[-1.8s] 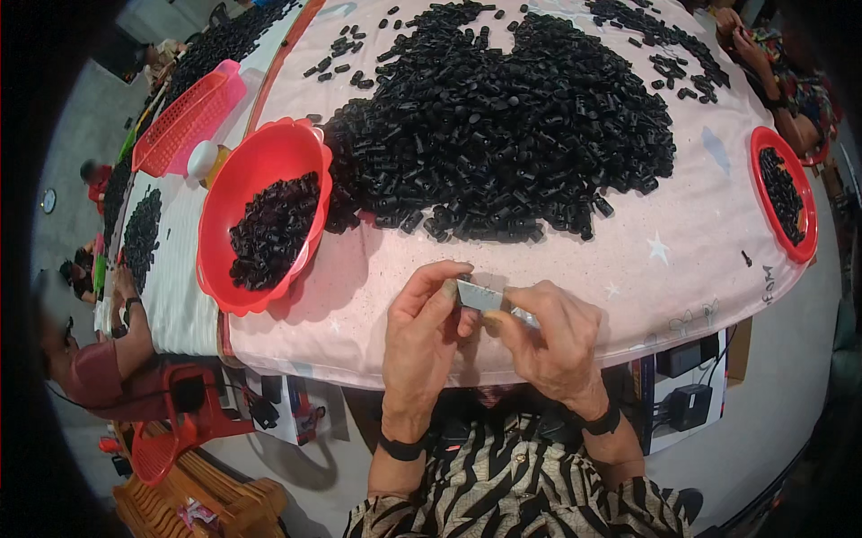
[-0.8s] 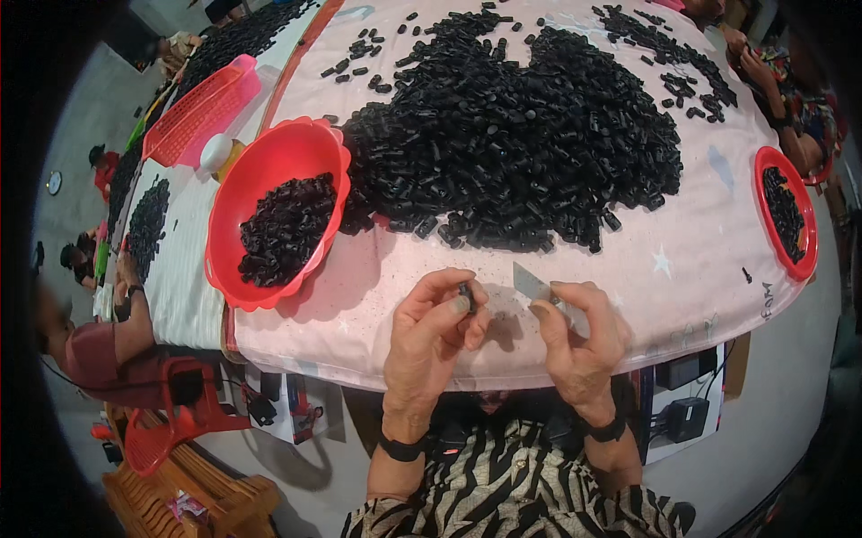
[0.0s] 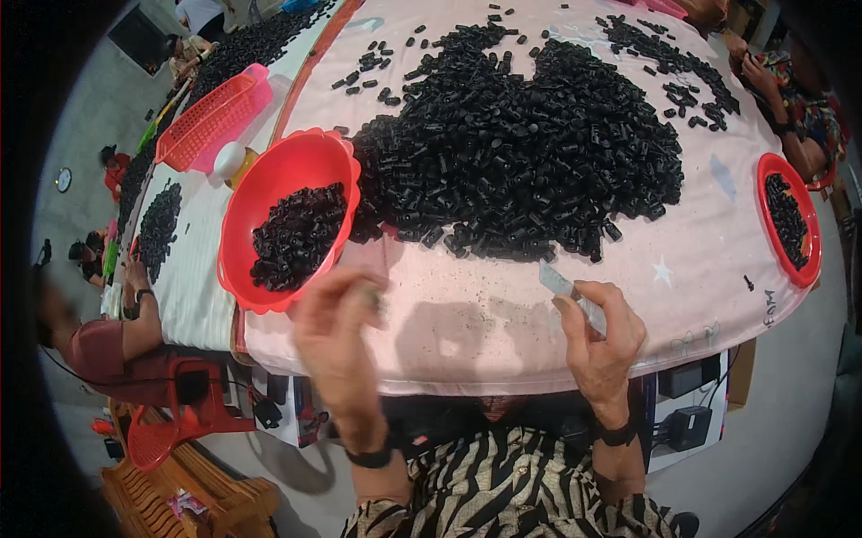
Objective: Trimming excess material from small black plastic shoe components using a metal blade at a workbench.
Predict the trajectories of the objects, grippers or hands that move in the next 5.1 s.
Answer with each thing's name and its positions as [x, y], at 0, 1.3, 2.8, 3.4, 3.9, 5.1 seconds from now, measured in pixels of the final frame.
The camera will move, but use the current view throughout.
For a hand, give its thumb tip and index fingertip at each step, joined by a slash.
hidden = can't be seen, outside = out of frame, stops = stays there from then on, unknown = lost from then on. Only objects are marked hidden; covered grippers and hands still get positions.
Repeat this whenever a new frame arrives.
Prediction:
small black plastic piece: hidden [458, 271] [467, 298] [477, 295] [464, 305] [469, 293]
left hand: [363, 286]/[363, 271] [454, 280]/[455, 254] [458, 286]/[474, 274] [477, 312]/[475, 274] [454, 301]/[465, 279] [466, 303]/[476, 277]

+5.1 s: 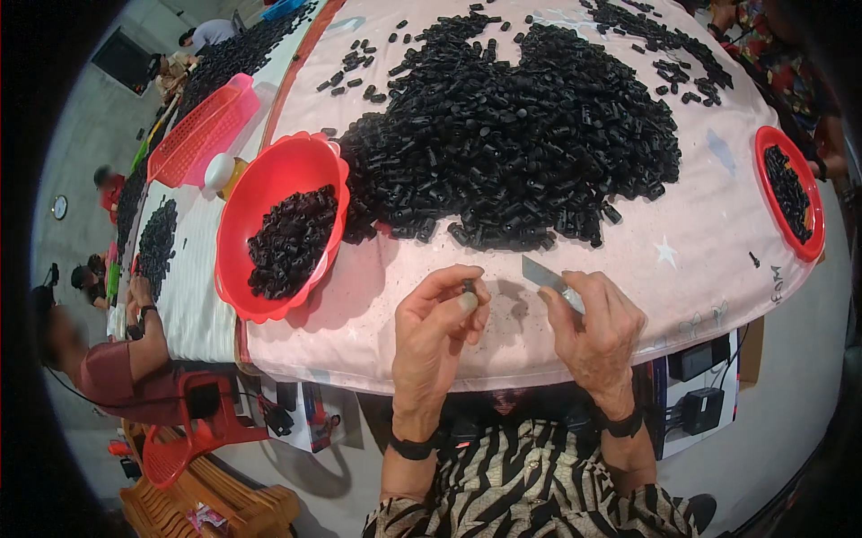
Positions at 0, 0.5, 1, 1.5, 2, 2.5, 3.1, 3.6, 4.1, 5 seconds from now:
metal blade: [544, 277] [551, 285] [512, 312] [507, 311] stops
small black plastic piece: [469, 288] [476, 290] [482, 287] [483, 287] [486, 288] [484, 288] [486, 287] [481, 289] stops
right hand: [552, 292]/[570, 282] [558, 304]/[579, 286] [519, 327]/[540, 301] [516, 328]/[536, 306] stops

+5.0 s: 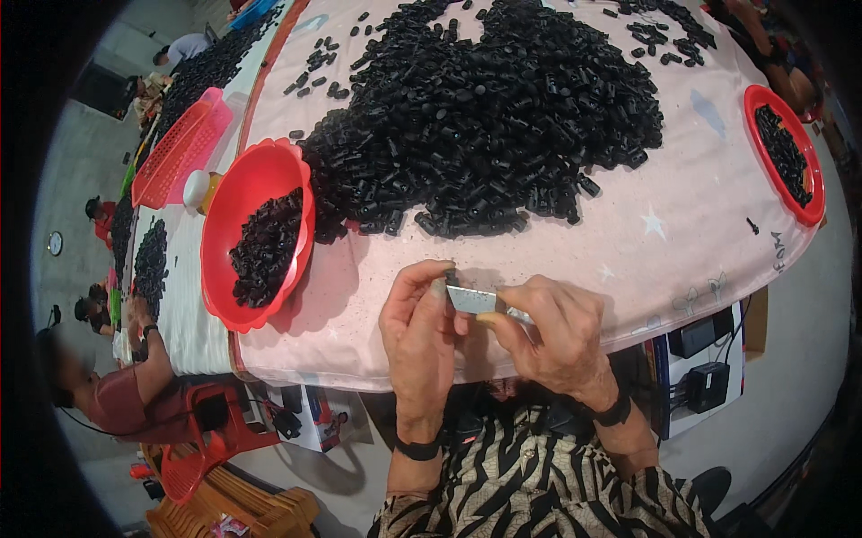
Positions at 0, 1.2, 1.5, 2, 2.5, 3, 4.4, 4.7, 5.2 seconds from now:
metal blade: [475, 301] [477, 298] [500, 282] [533, 277] [568, 233] [556, 249] [536, 254] stops
small black plastic piece: [451, 280] [460, 281] [454, 285] [456, 279] [453, 273] [463, 280] [454, 279] [467, 286] [464, 267]
left hand: [437, 286]/[445, 263] [444, 288]/[454, 267] [437, 284]/[448, 258] [442, 279]/[452, 250] [442, 272]/[453, 254] [448, 278]/[462, 263] [460, 283]/[463, 266] [464, 287]/[470, 274] [467, 284]/[470, 253]
right hand: [489, 315]/[509, 299] [492, 314]/[512, 298] [511, 299]/[533, 281] [538, 292]/[548, 276] [586, 257]/[588, 245] [556, 269]/[564, 246] [545, 266]/[549, 238] [545, 265]/[555, 241] [540, 263]/[545, 240]

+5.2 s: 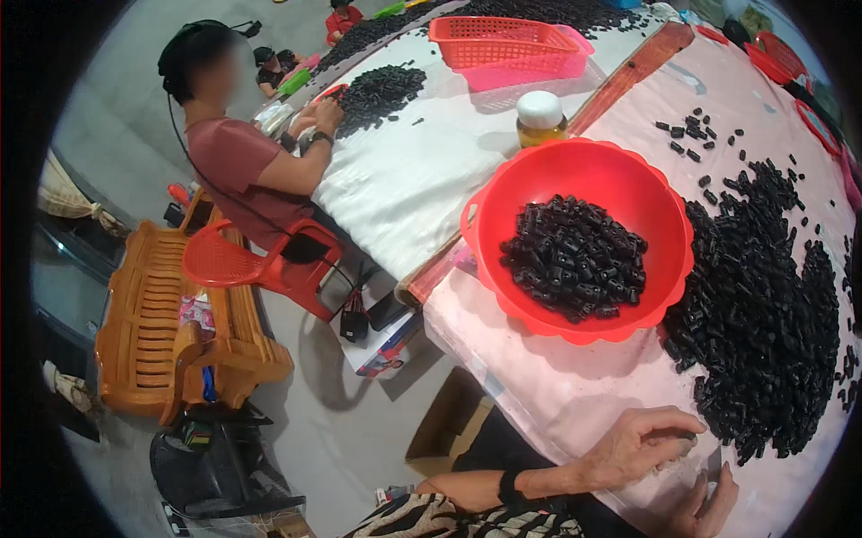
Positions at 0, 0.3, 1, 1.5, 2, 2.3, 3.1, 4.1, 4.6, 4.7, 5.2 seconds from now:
metal blade: [714, 465] [714, 467] [715, 465] [713, 464] [709, 464] [707, 469] [706, 468] [691, 461] [700, 461] stops
small black plastic piece: [687, 437] [686, 434] [691, 439] [690, 437] [680, 444] [674, 442] [671, 448] [651, 442] [668, 433] [669, 429] [668, 426]
left hand: [679, 450]/[697, 431] [681, 447]/[701, 423] [680, 451]/[702, 430] [682, 452]/[699, 430] [677, 456]/[689, 440] [670, 456]/[687, 432] [667, 454]/[676, 440] [650, 439]/[665, 425] [664, 426]/[678, 416] [667, 418]/[683, 411] [663, 416]/[682, 407]
right hand: [712, 473]/[726, 463] [713, 477]/[727, 467] [711, 477]/[727, 467] [712, 479]/[726, 465] [707, 478]/[722, 466] [706, 480]/[725, 468] [706, 477]/[723, 467] [682, 487]/[707, 471] [698, 482]/[719, 469] stops

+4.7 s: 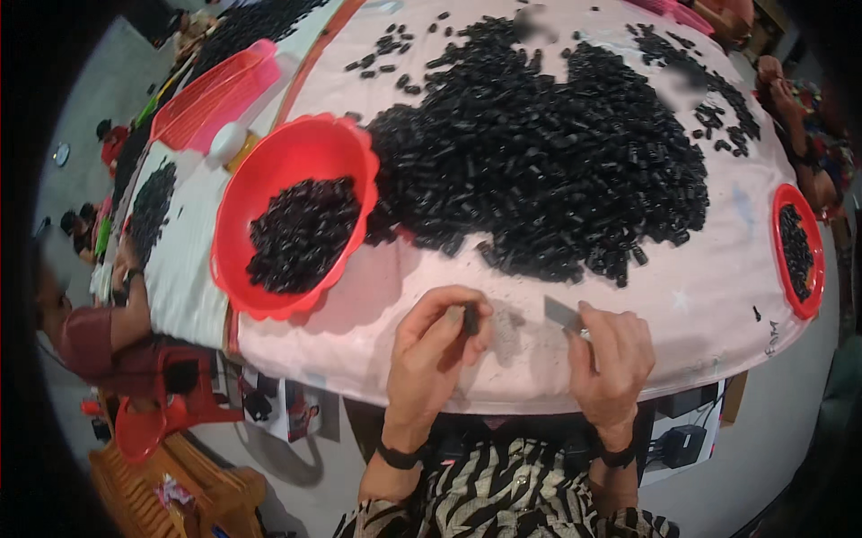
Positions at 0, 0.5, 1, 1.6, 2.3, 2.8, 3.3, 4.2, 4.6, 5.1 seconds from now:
metal blade: [564, 316] [560, 317] [601, 312] [627, 293] [626, 299] [628, 298] [625, 298] [623, 299] [598, 298] [540, 296]
small black plastic piece: [470, 319] [464, 318] [494, 334] hidden hidden hidden hidden hidden hidden hidden
left hand: [456, 312]/[473, 293] [448, 314]/[466, 291] [483, 332]/[496, 315] [253, 259]/[256, 236] [447, 253]/[443, 238] [474, 276]/[473, 253] [467, 291]/[489, 270] [478, 300]/[490, 284] [488, 316]/[493, 285] [474, 301]/[493, 279]
right hand: [581, 333]/[587, 307] [574, 335]/[581, 309] [610, 331]/[617, 306] [635, 317]/[644, 292] [631, 318]/[644, 296] [635, 317]/[646, 295] [629, 316]/[644, 294] [630, 317]/[645, 294] [602, 318]/[621, 290] [552, 319]/[568, 290]

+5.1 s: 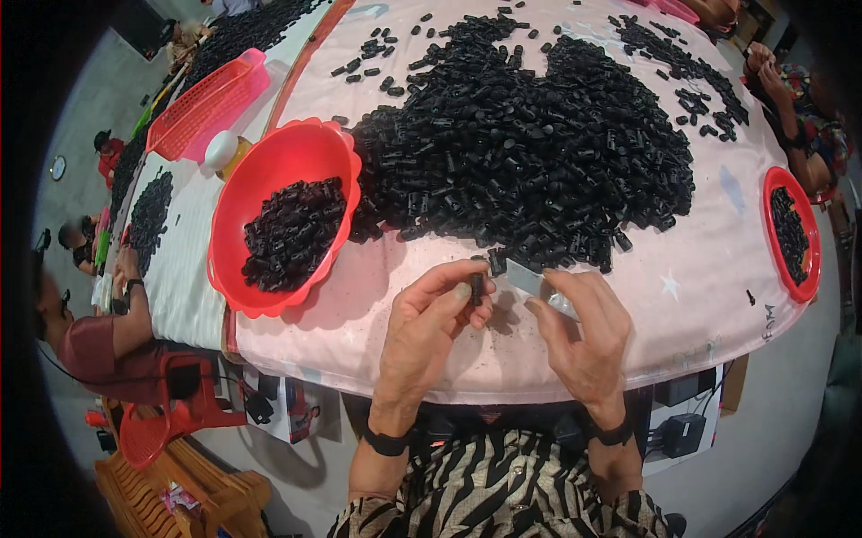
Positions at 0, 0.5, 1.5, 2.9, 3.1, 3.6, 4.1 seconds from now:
metal blade: [528, 281] [510, 305] [507, 302] [512, 311] [510, 305] stops
small black plastic piece: [475, 288] [479, 283] [495, 280] [504, 293] stops
left hand: [462, 287]/[481, 266] [464, 283]/[478, 264] [480, 283]/[493, 264] [493, 300]/[505, 279] [490, 300]/[499, 279] stops
right hand: [540, 304]/[555, 274] [525, 320]/[539, 297] [524, 318]/[538, 300] [526, 324]/[542, 311] [527, 318]/[543, 303] [519, 326]/[541, 309] [516, 326]/[540, 307]

